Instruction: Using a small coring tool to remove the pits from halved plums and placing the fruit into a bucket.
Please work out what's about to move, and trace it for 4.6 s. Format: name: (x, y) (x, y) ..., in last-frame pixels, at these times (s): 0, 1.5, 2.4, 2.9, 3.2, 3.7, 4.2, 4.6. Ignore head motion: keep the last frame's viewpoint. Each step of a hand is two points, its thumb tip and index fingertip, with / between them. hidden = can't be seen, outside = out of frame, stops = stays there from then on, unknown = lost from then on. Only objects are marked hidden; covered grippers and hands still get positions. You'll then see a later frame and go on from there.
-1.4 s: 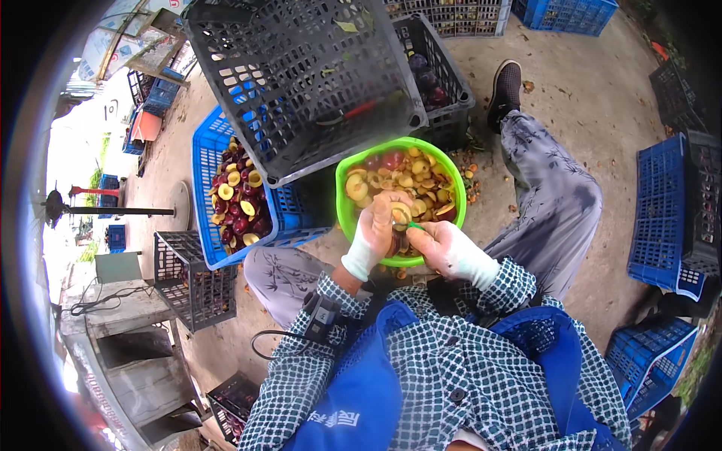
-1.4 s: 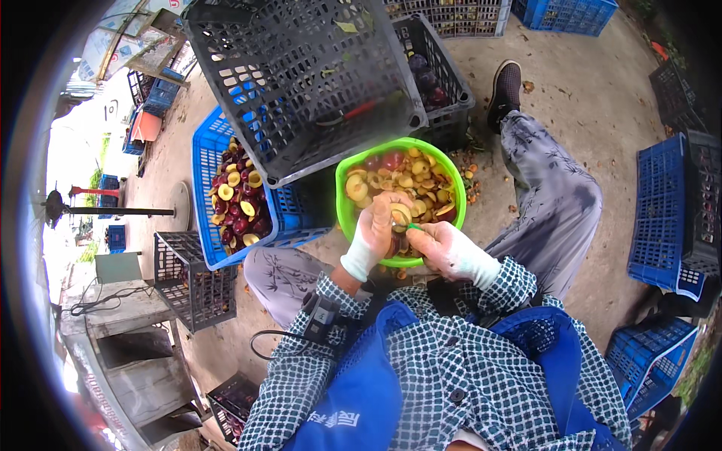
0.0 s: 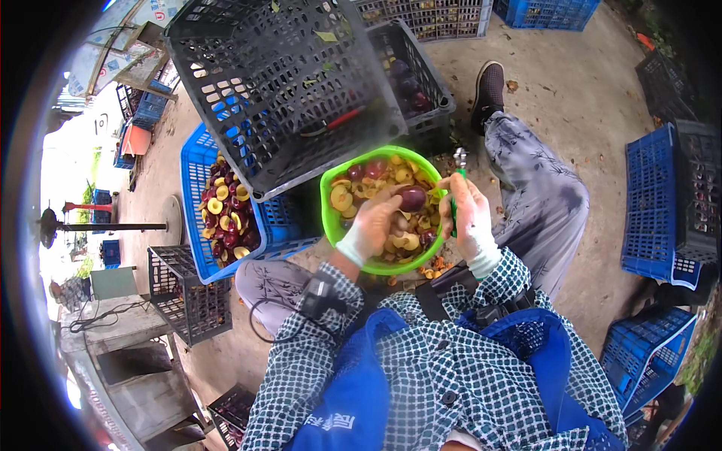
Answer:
green-handled coring tool: (458, 186) (395, 236) (393, 249) (419, 205) (421, 203) (403, 223) (397, 231) (392, 238)
plum half: (411, 200) (371, 224) (379, 220) hidden hidden hidden hidden hidden
plum half: hidden hidden hidden hidden hidden (376, 210) (377, 217) (377, 224)
left hand: (400, 196)/(411, 193) (337, 203)/(377, 211) (332, 197)/(383, 207) (355, 188)/(343, 177) (385, 164)/(373, 160) (353, 193)/(385, 192) (350, 194)/(385, 207) (350, 198)/(389, 216)
right hand: (456, 176)/(441, 184) (392, 246)/(402, 242) (395, 236)/(397, 265) (407, 213)/(404, 211) (414, 210)/(411, 213) (400, 232)/(405, 223) (393, 240)/(402, 237) (390, 246)/(393, 261)

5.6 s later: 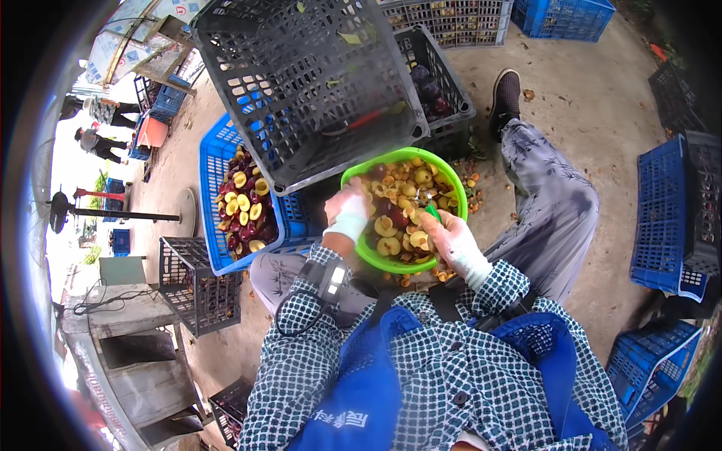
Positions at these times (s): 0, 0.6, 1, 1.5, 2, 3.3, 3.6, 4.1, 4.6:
green-handled coring tool: (432, 211) (414, 229) (411, 232) (412, 248) (420, 221) (415, 227) (413, 229) (414, 245) (426, 223)
plum half: hidden (391, 210) (397, 214) (399, 221) (296, 206) hidden hidden hidden hidden
plum half: hidden hidden hidden hidden hidden (399, 210) (400, 215) (399, 226) (389, 205)
left hand: (368, 198)/(353, 187) (379, 204)/(390, 191) (377, 201)/(401, 197) (381, 200)/(405, 207) (277, 193)/(301, 186) (374, 198)/(404, 196) (373, 202)/(403, 201) (371, 200)/(414, 221) (352, 190)/(388, 188)
right hand: (420, 217)/(417, 220) (409, 237)/(418, 233) (406, 238)/(411, 238) (408, 239)/(411, 265) (420, 217)/(412, 237) (413, 234)/(418, 222) (409, 238)/(415, 233) (415, 238)/(417, 265) (427, 224)/(421, 245)

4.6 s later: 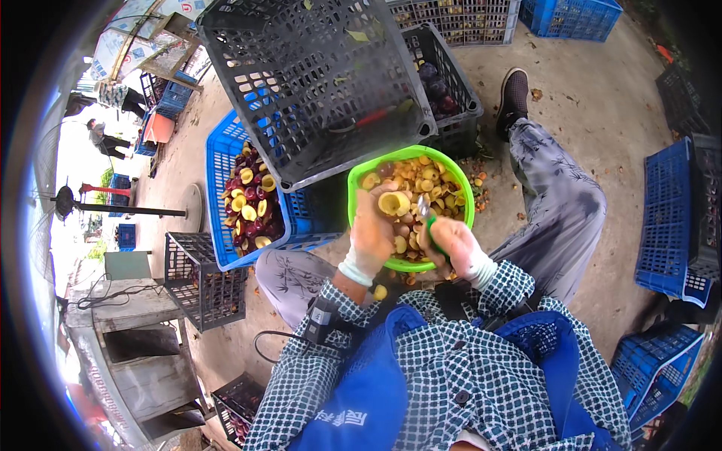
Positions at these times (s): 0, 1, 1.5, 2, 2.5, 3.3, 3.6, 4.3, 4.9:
green-handled coring tool: (431, 223) (444, 205) (422, 225) (412, 239) (410, 245) (411, 244) (412, 241) (413, 252) (431, 217)
plum half: hidden hidden (395, 215) (393, 226) (394, 233) (395, 230) (396, 224) (396, 228) (383, 206)
left hand: (357, 189)/(393, 188) (374, 187)/(370, 175) (383, 198)/(404, 202) (357, 205)/(403, 215) (361, 195)/(407, 228) (359, 184)/(406, 227) (342, 193)/(402, 209) (352, 195)/(410, 223) (342, 183)/(383, 188)
right hand: (432, 224)/(425, 245) (442, 206)/(430, 221) (419, 234)/(424, 229) (410, 249)/(410, 241) (408, 256)/(405, 266) (407, 255)/(404, 263) (405, 251)/(405, 246) (413, 245)/(416, 273) (431, 214)/(424, 237)

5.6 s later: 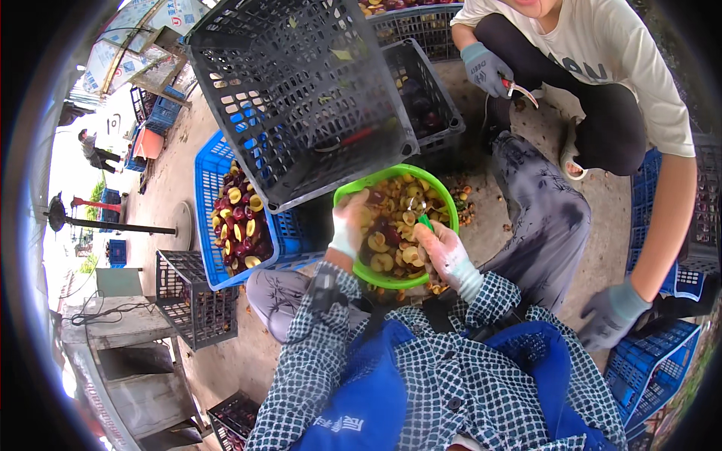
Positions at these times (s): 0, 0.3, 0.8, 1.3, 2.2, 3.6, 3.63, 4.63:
green-handled coring tool: (424, 221) (415, 231) (408, 243) (407, 243) (408, 259) (422, 219) (424, 218) (432, 213)
plum half: (364, 215) (385, 216) (392, 230) (392, 232) (390, 222) hidden hidden hidden
left hand: (363, 192)/(369, 195) (367, 209)/(393, 206) (376, 221)/(396, 214) (370, 215)/(400, 219) (355, 199)/(404, 216) (280, 223)/(265, 207) (317, 233)/(303, 213) (397, 233)/(392, 215)
right hand: (417, 228)/(411, 234) (411, 239)/(414, 224) (403, 249)/(408, 244) (403, 251)/(409, 252) (415, 245)/(415, 279) (404, 228)/(408, 228) (406, 226)/(410, 227) (417, 219)/(415, 219)

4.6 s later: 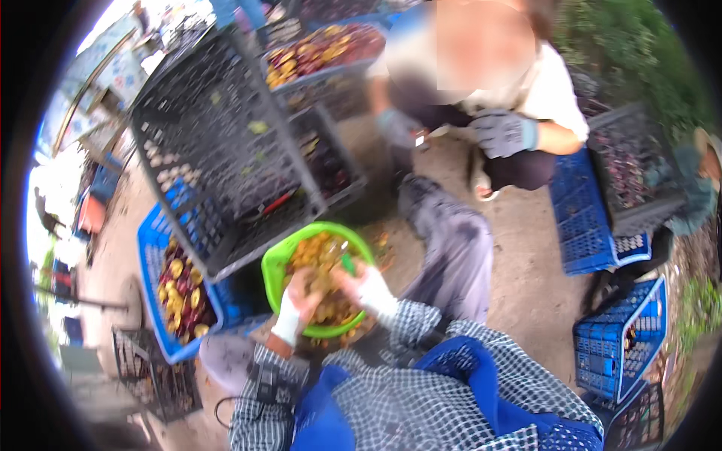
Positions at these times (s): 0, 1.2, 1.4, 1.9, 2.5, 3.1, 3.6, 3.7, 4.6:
green-handled coring tool: (347, 263) (329, 297) (327, 297) (323, 310) (353, 250) (343, 275) (334, 292) (333, 293) (334, 287)
plum half: hidden hidden hidden hidden hidden (326, 282) (315, 284) (315, 286) (276, 285)
left hand: (322, 286)/(316, 271) (284, 278)/(315, 278) (283, 280)/(314, 282) (276, 278)/(318, 287) (306, 271)/(307, 273) (325, 279)/(329, 276) (292, 276)/(320, 273) (293, 277)/(320, 275) (247, 272)/(273, 273)
right hand: (335, 270)/(334, 271) (327, 306)/(336, 302) (326, 307)/(334, 303) (321, 307)/(325, 328) (350, 255)/(345, 272) (341, 281)/(346, 279) (332, 300)/(333, 289) (331, 300)/(334, 295) (336, 280)/(333, 302)

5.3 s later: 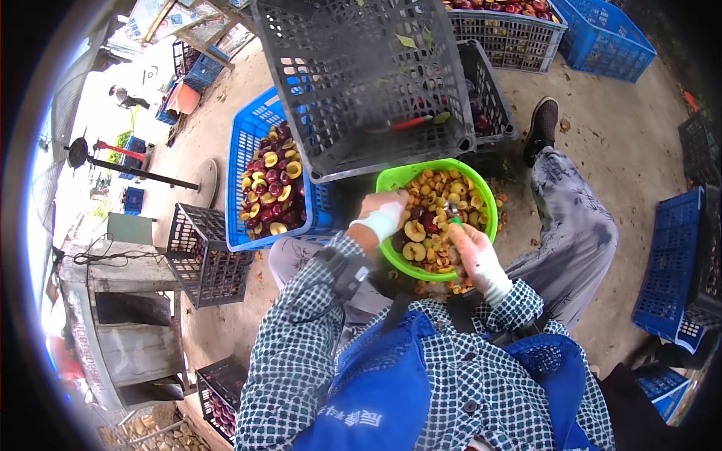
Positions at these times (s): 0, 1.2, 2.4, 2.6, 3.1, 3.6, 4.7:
green-handled coring tool: (456, 221) (435, 247) (471, 209) (469, 210) (446, 236) (439, 241) (450, 251)
left hand: (405, 206)/(400, 202) (398, 202)/(435, 222) (410, 215)/(407, 210) (419, 236)/(411, 216) (416, 212)/(428, 208) (408, 209)/(434, 212) (413, 197)/(447, 211)
right hand: (452, 226)/(447, 240) (431, 252)/(429, 257) (473, 207)/(458, 227) (467, 212)/(456, 229) (441, 243)/(447, 241) (435, 247)/(441, 247) (458, 234)/(454, 263)

